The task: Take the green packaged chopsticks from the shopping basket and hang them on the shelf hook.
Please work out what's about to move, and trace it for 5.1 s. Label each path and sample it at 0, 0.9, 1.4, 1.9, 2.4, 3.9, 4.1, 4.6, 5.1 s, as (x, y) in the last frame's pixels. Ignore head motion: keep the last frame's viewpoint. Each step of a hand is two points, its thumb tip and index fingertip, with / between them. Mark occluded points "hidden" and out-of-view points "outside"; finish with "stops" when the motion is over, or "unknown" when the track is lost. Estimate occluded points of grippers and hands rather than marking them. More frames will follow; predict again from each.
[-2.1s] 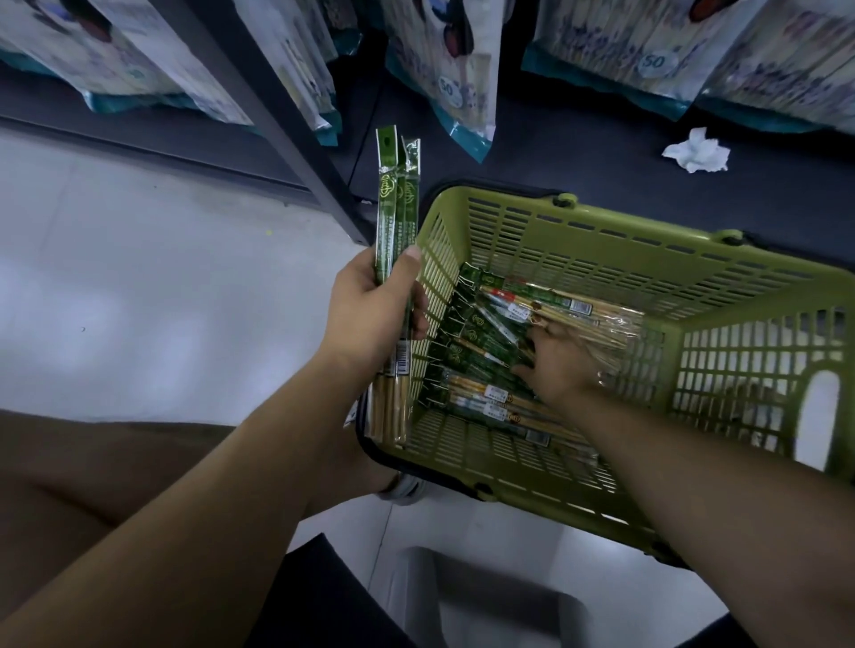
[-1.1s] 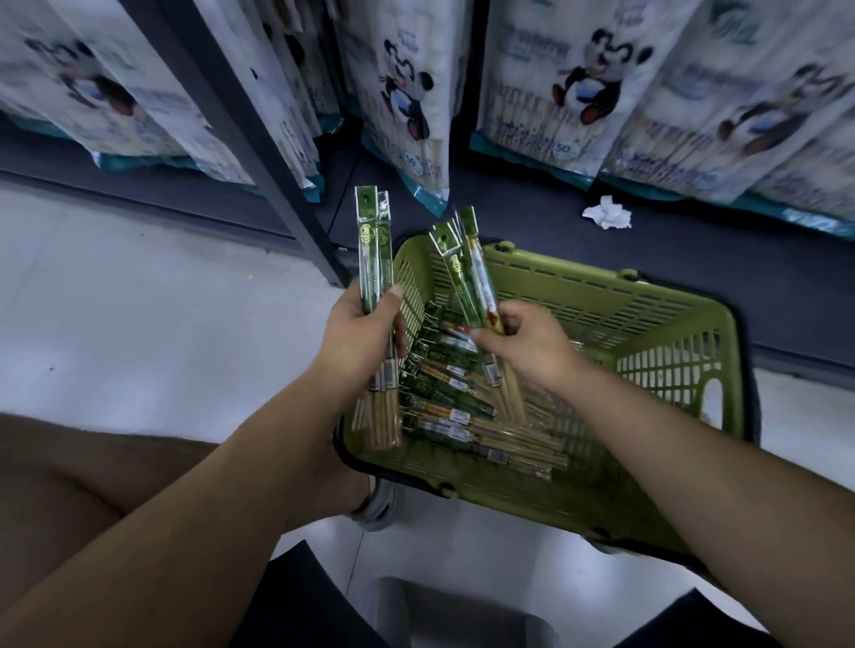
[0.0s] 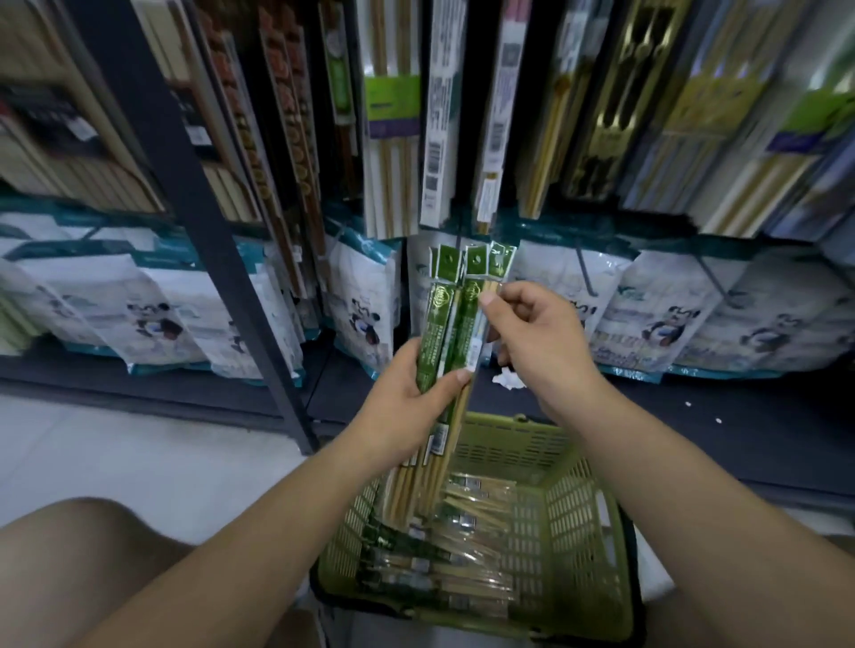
bunch of green chopstick packs: (430, 381) (474, 150) (482, 155) (481, 155) (486, 151) (479, 174) (483, 166) (487, 178) (487, 188)
green chopstick pack: (466, 378) (590, 95) (590, 92) (571, 73) (584, 59) hidden hidden hidden hidden
green chopstick pack: hidden hidden hidden hidden (526, 139) (583, 91) (580, 65) hidden hidden
green chopstick pack: hidden hidden hidden hidden hidden hidden hidden (548, 125) (578, 114)
left hand: (475, 356)/(436, 323) (515, 118)/(437, 78) (530, 97)/(448, 67) (530, 115)/(500, 72) (546, 135)/(543, 82) (514, 126)/(471, 125) (514, 123)/(515, 101) (512, 116)/(522, 110) (516, 122)/(509, 103)
right hand: (483, 293)/(482, 305) outside outside outside/(603, 10) outside outside outside outside outside

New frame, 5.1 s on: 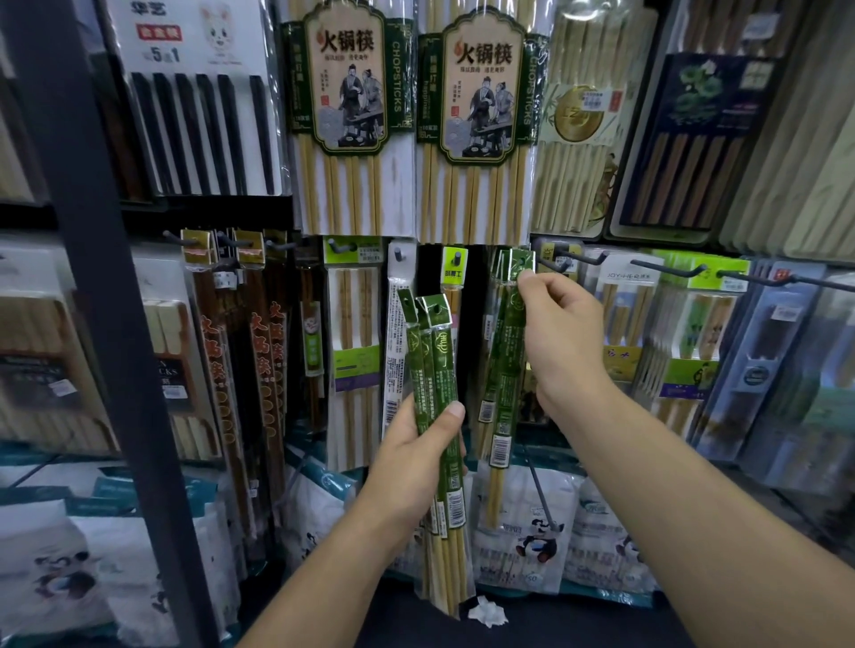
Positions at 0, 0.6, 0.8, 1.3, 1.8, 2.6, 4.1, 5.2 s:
green chopstick pack: (506, 390) (496, 357) hidden hidden hidden hidden hidden hidden
green chopstick pack: hidden hidden (458, 444) (502, 392) (505, 389) (505, 371) hidden hidden
green chopstick pack: hidden hidden hidden hidden hidden (451, 439) (501, 370) hidden
green chopstick pack: hidden hidden hidden hidden hidden hidden (442, 437) (513, 381)
left hand: (457, 400)/(451, 379) (468, 415)/(456, 398) (472, 411)/(468, 387) (449, 398)/(455, 417) (451, 403)/(462, 417) (452, 398)/(467, 394) (446, 403)/(442, 399) (454, 400)/(415, 360)
right hand: (526, 273)/(510, 300) (514, 305)/(510, 327) (475, 327)/(469, 345) (525, 270)/(515, 303) (530, 268)/(523, 308) (474, 332)/(470, 358) (503, 312)/(502, 331) (533, 269)/(523, 302)

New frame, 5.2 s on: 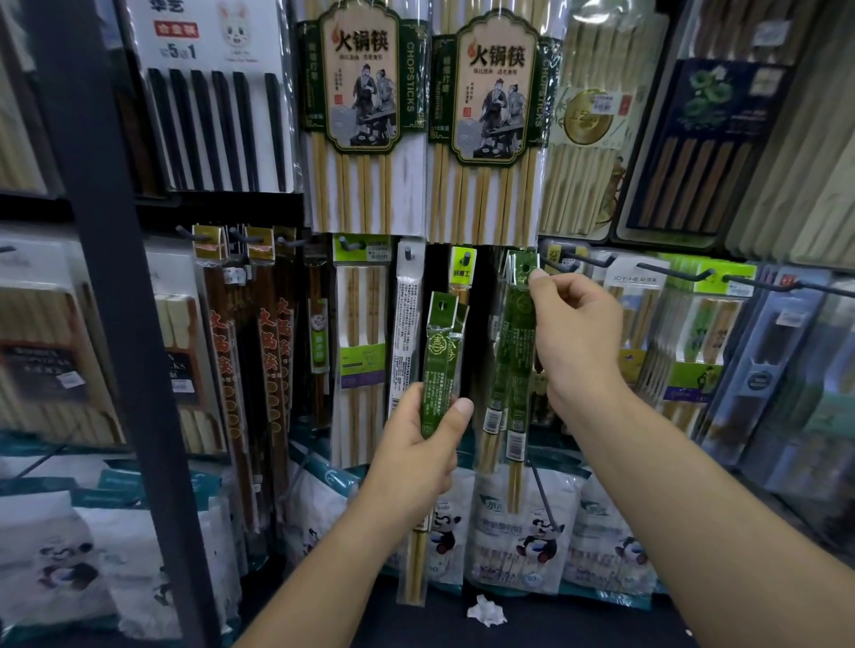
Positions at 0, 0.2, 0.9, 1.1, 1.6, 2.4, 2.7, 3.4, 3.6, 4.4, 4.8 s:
bunch of green chopstick packs: (430, 445) (430, 448) (444, 440) (443, 441) (438, 442) (444, 432) (479, 421) (507, 388) (507, 390) (504, 382) (499, 365)
green chopstick pack: (520, 381) (515, 381) (503, 371) (503, 371) hidden hidden hidden hidden hidden hidden hidden
green chopstick pack: hidden hidden (446, 438) (450, 435) (498, 389) (512, 370) hidden hidden hidden hidden hidden
left hand: (461, 399)/(422, 359) (449, 395)/(464, 401) (452, 398)/(459, 414) (458, 401)/(464, 412) (437, 390)/(466, 408) (448, 389)/(472, 397) (490, 382)/(511, 389) (504, 379)/(511, 378) (506, 378)/(512, 377) (519, 305)/(487, 283) (509, 292)/(496, 280)
right hand: (541, 271)/(531, 303) (543, 268)/(534, 303) (514, 306)/(501, 326) (487, 314)/(474, 328) (539, 273)/(530, 303) (527, 302)/(520, 315) (514, 304)/(506, 315) (538, 265)/(544, 305) (538, 268)/(535, 309) (528, 320)/(532, 288) (515, 315)/(511, 290)

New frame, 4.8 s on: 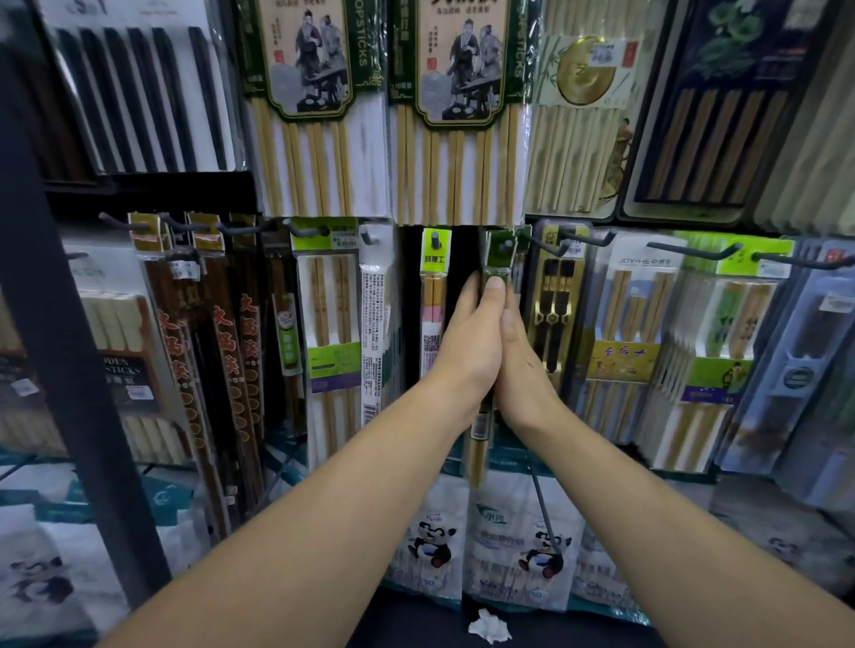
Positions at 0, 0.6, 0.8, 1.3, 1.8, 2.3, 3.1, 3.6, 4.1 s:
bunch of green chopstick packs: (488, 363) (482, 345) (487, 346) (482, 345) hidden hidden hidden hidden hidden
left hand: (494, 279)/(483, 267) (493, 275)/(489, 272) (494, 292)/(467, 275) (377, 605)/(389, 606) outside outside outside outside outside
right hand: (500, 307)/(499, 277) (492, 295)/(497, 266) (501, 320)/(506, 291) (462, 632)/outside outside outside outside outside outside

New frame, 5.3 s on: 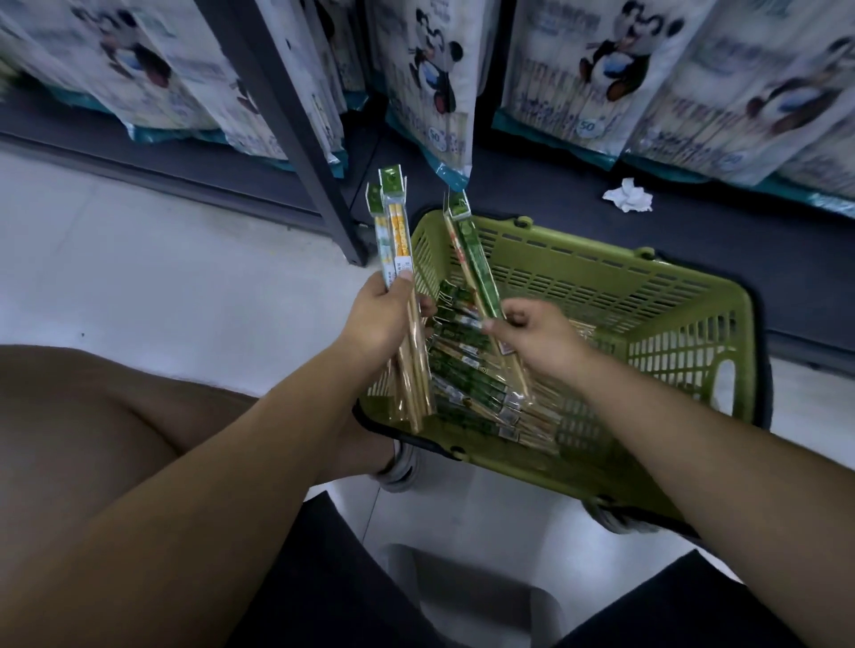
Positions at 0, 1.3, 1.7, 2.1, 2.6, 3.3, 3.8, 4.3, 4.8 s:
bunch of green chopstick packs: (402, 301) (382, 293) (384, 294) (395, 298) (451, 275) (591, 127) hidden hidden hidden
green chopstick pack: (486, 297) (398, 288) (400, 291) (410, 292) hidden hidden hidden hidden hidden
green chopstick pack: hidden hidden (494, 395) (500, 352) (484, 261) (682, 115) hidden hidden hidden
left hand: (405, 268)/(412, 279) (407, 282)/(406, 287) (409, 283)/(406, 284) (419, 293)/(417, 288) (469, 243)/(465, 235) (702, 83)/(701, 29) unknown
right hand: (480, 323)/(482, 326) (487, 406)/(497, 384) (493, 401)/(497, 396) (508, 371)/(510, 361) (476, 286)/(490, 282) outside unknown

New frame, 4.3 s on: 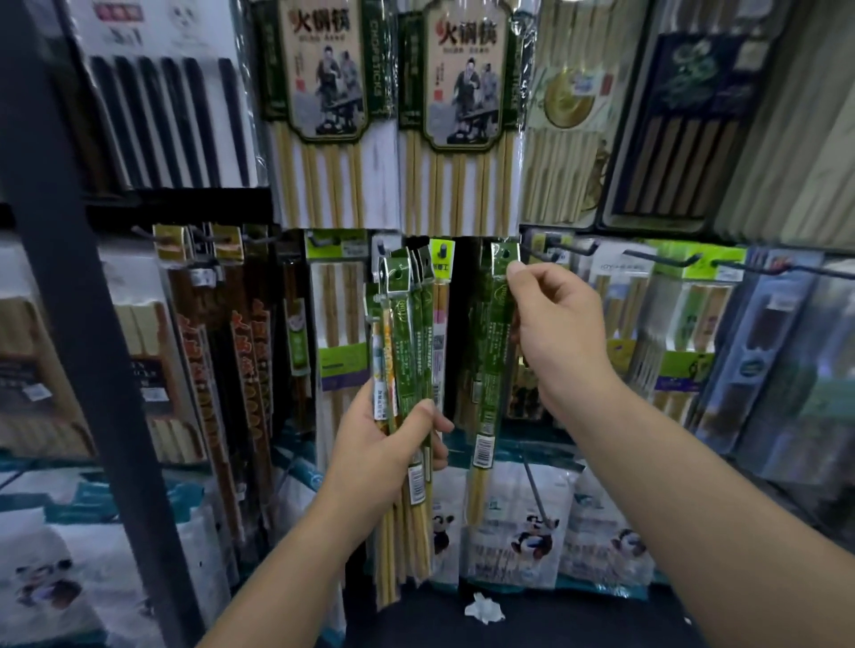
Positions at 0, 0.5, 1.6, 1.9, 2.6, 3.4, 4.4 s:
bunch of green chopstick packs: (402, 421) (410, 429) (407, 444) (409, 443) (413, 444) (407, 446) (403, 448)
green chopstick pack: hidden (420, 427) (475, 386) (486, 383) (479, 353) hidden hidden
green chopstick pack: hidden hidden hidden hidden (442, 417) (494, 380) (488, 365)
left hand: (425, 399)/(423, 394) (433, 407)/(428, 404) (431, 410)/(430, 405) (432, 412)/(432, 406) (444, 419)/(442, 411) (442, 415)/(435, 409) (462, 427)/(448, 410)
right hand: (515, 262)/(500, 293) (513, 266)/(505, 298) (504, 268)/(488, 290) (516, 261)/(501, 291) (502, 280)/(498, 303) (515, 258)/(499, 285) (445, 307)/(443, 321)

